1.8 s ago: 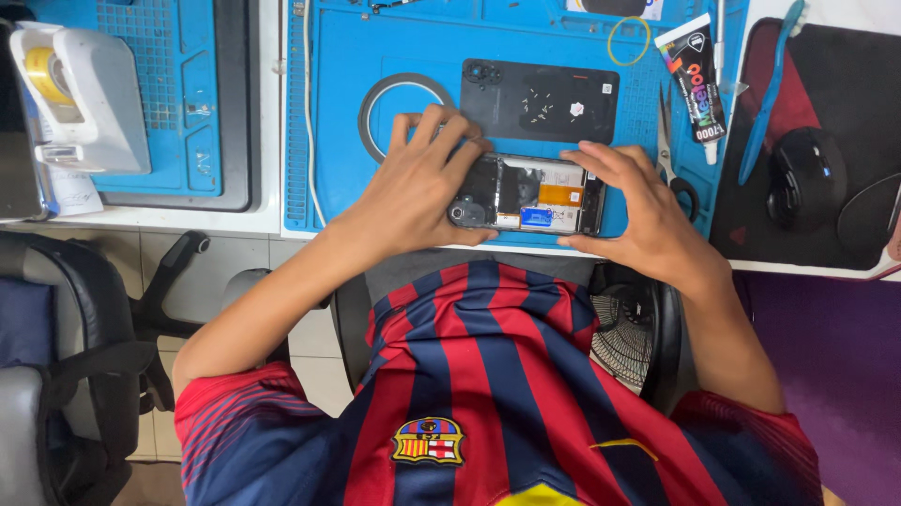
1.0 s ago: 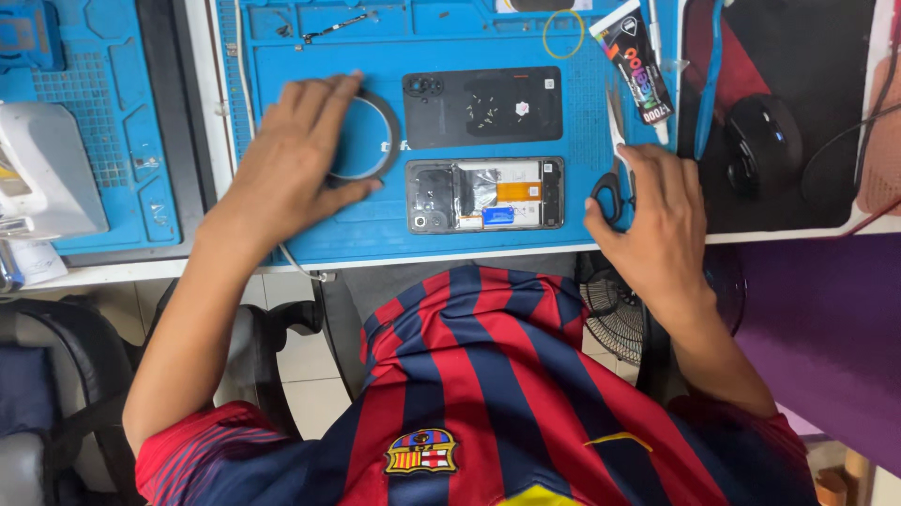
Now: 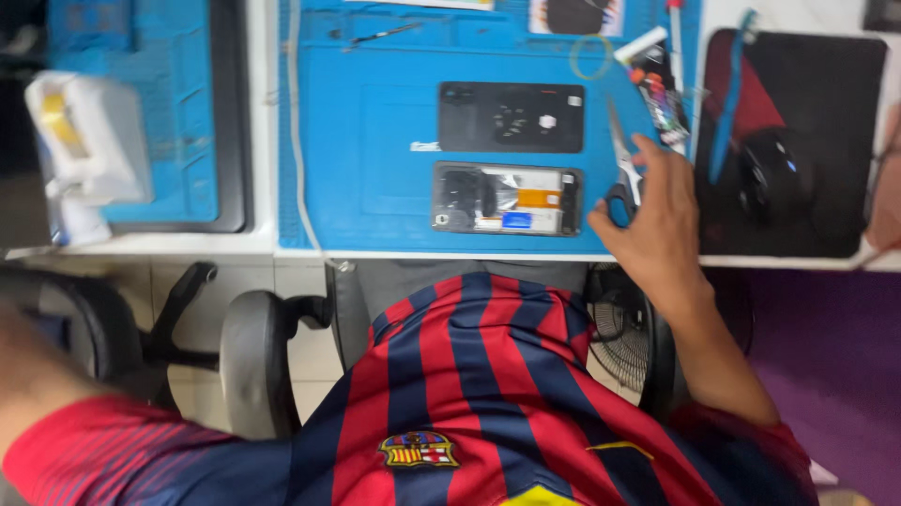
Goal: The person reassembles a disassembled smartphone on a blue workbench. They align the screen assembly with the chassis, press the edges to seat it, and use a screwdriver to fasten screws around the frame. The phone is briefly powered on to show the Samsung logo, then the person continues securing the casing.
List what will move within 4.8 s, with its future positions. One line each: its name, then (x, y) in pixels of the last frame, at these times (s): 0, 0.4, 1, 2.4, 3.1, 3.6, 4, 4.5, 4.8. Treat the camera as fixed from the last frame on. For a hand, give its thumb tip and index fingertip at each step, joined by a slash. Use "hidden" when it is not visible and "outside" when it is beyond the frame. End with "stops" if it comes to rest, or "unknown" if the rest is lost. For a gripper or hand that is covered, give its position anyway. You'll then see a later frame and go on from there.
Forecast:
silver screwdriver with red cap: (676, 31) (695, 36) (722, 42) (638, 73) (645, 71) (640, 87) (608, 91) (553, 94) (547, 94)
right hand: (603, 207)/(637, 139) (691, 134)/(699, 118) (725, 50)/(721, 68) (638, 76)/(671, 44) (620, 72)/(665, 57) (611, 98)/(680, 63) (575, 106)/(649, 50) (519, 131)/(596, 43) (512, 123)/(584, 41)

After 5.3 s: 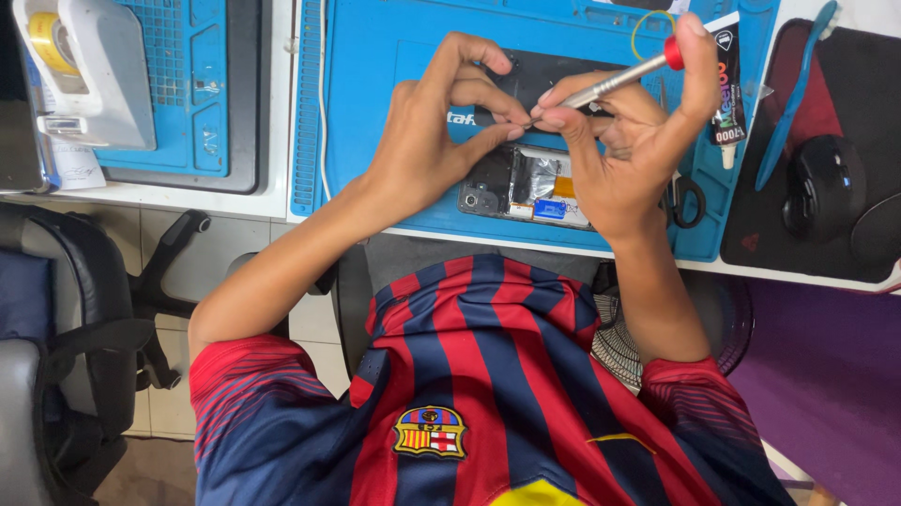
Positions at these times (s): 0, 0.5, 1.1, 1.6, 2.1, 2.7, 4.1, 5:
opened smartphone: (534, 186) (534, 186) (534, 186) (534, 186) (533, 186) (534, 189) (529, 190) (550, 149)
silver screwdriver with red cap: (614, 82) (608, 118) (586, 100) (542, 116) (534, 123) (534, 126) (581, 107) (605, 153)
left hand: (517, 129)/(495, 63) (520, 129)/(488, 78) (510, 135)/(495, 85) (481, 213)/(489, 116) (487, 228)/(503, 174) (484, 228)/(500, 194) (479, 229)/(502, 197) (515, 188)/(535, 75)
right hand: (551, 108)/(684, 34) (551, 128)/(677, 90) (540, 123)/(631, 43) (519, 137)/(562, 65) (518, 136)/(538, 77) (530, 119)/(539, 81) (600, 97)/(625, 52) (556, 219)/(556, 104)

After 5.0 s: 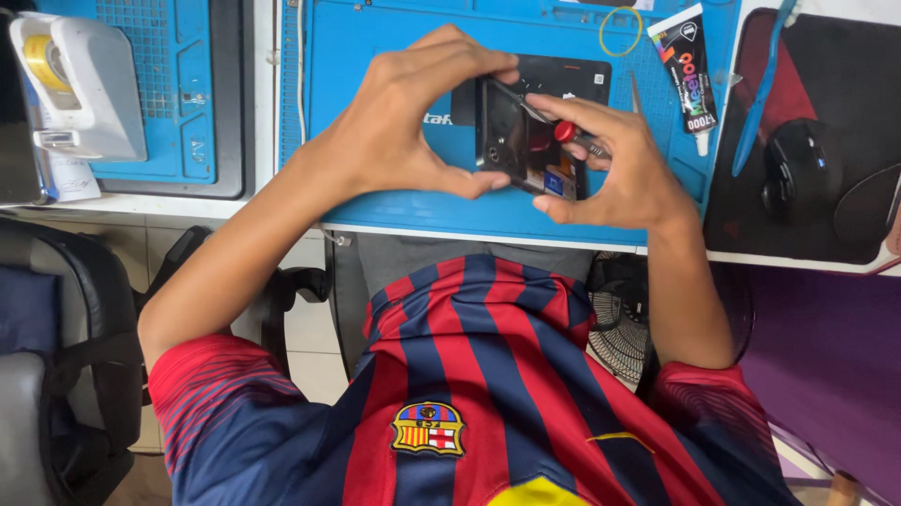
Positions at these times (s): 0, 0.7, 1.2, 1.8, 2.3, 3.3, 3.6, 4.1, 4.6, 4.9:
opened smartphone: (529, 141) (556, 134) (571, 151) (572, 159) (572, 157) (575, 158) (564, 154) (551, 154) stops
left hand: (494, 178)/(503, 64) (560, 153)/(554, 17) (575, 184)/(582, 6) (575, 201)/(609, 41) (573, 192)/(602, 41) (573, 199)/(608, 39) (585, 167)/(587, 49) (578, 156)/(569, 68) (579, 142)/(567, 63) (583, 144)/(569, 66)
right hand: (540, 208)/(533, 96) (563, 192)/(537, 113) (623, 175)/(551, 89) (620, 169)/(566, 76) (621, 167)/(568, 78) (623, 170)/(562, 85) (609, 168)/(548, 89) (589, 169)/(530, 112) stops

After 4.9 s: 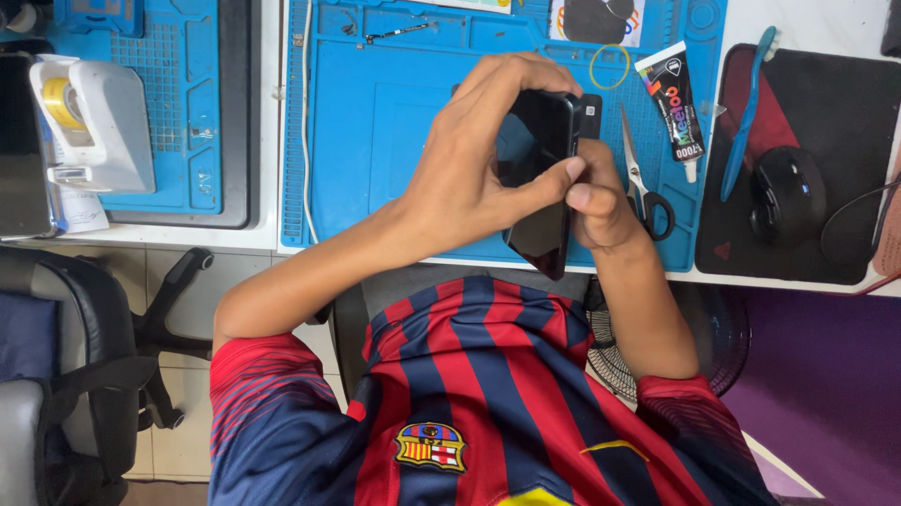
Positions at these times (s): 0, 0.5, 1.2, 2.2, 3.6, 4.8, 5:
opened smartphone: (539, 176) (535, 181) (531, 176) (541, 130) (551, 172) stops
silver screwdriver with red cap: hidden hidden hidden (590, 180) (629, 145) stops
left hand: (572, 166)/(556, 96) (564, 132)/(547, 104) (565, 163)/(547, 100) (516, 181)/(521, 42) (540, 147)/(537, 134) (531, 141)/(535, 123) (536, 149)/(544, 131)
right hand: (574, 190)/(524, 139) (573, 193)/(517, 151) (561, 200)/(519, 155) (501, 217)/(590, 105) (563, 148)/(561, 121) (574, 140)/(570, 117) (570, 136)/(567, 131)

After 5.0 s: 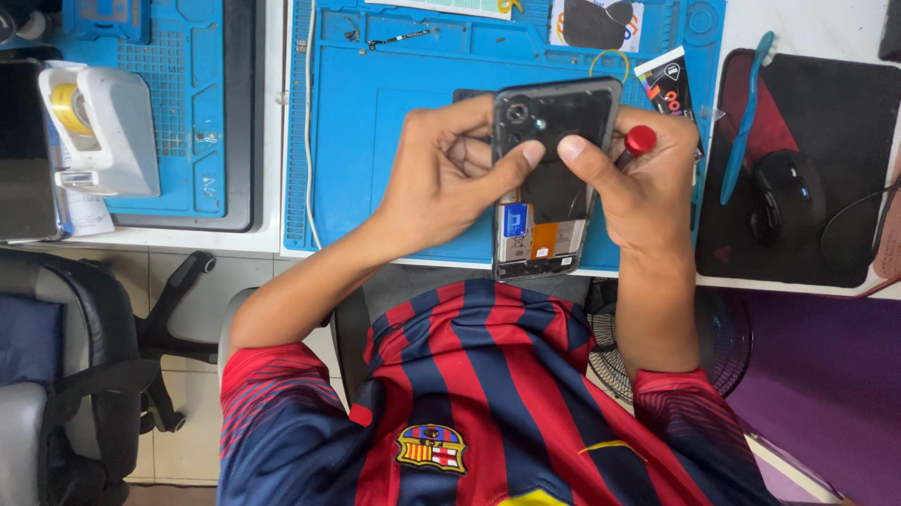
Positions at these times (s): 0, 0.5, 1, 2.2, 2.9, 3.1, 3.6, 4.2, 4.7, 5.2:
opened smartphone: (550, 180) (563, 182) (560, 180) (555, 117) (539, 185) (545, 191) stops
silver screwdriver with red cap: (631, 150) (637, 138) (635, 137) (572, 188) (559, 189) (558, 183) (558, 180) (558, 176) (562, 171) (564, 170)
left hand: (534, 153)/(542, 135) (519, 144)/(536, 148) (518, 148)/(536, 145) (520, 126)/(522, 88) (510, 187)/(500, 159) (523, 183)/(521, 158) (521, 182)/(518, 155) stops
right hand: (567, 140)/(565, 136) (571, 139)/(568, 127) (567, 137)/(566, 114) (509, 176)/(614, 64) (545, 210)/(518, 108) (551, 194)/(507, 119) (556, 192)/(509, 106) (555, 192)/(505, 107) (559, 190)/(514, 104) (560, 193)/(514, 110)

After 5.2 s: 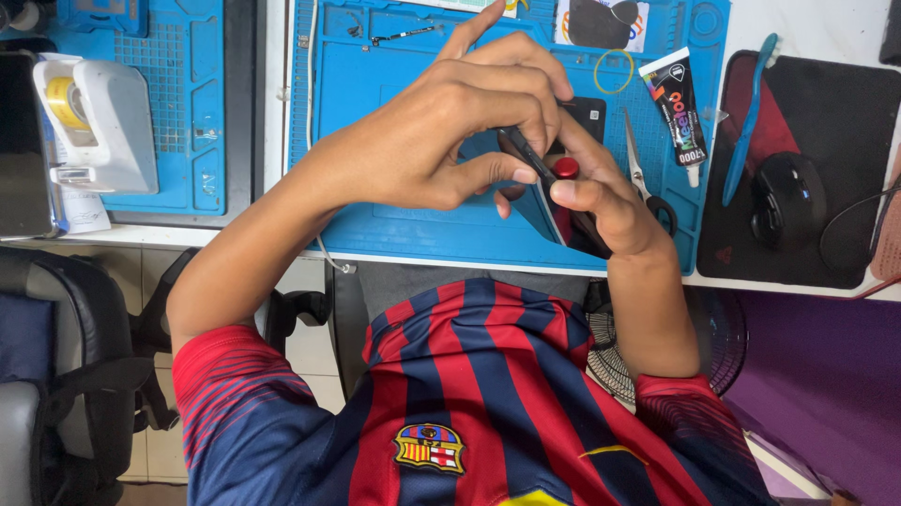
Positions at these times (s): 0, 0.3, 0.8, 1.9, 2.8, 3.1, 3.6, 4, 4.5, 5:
opened smartphone: (549, 190) (549, 190) (546, 189) (547, 190) (548, 190) (548, 191) (543, 177) (534, 140) (567, 133) (569, 137)
silver screwdriver with red cap: (566, 167) (566, 168) (568, 171) (568, 170) (569, 169) (570, 169) (597, 178) (597, 193) hidden hidden
right hand: (562, 191)/(516, 107) (563, 193)/(513, 112) (560, 200)/(514, 127) (558, 202)/(514, 135) (560, 202)/(516, 135) (561, 203)/(519, 137) (546, 203)/(572, 101) (550, 201)/(608, 66) (646, 112)/(559, 84) (648, 117)/(557, 99)

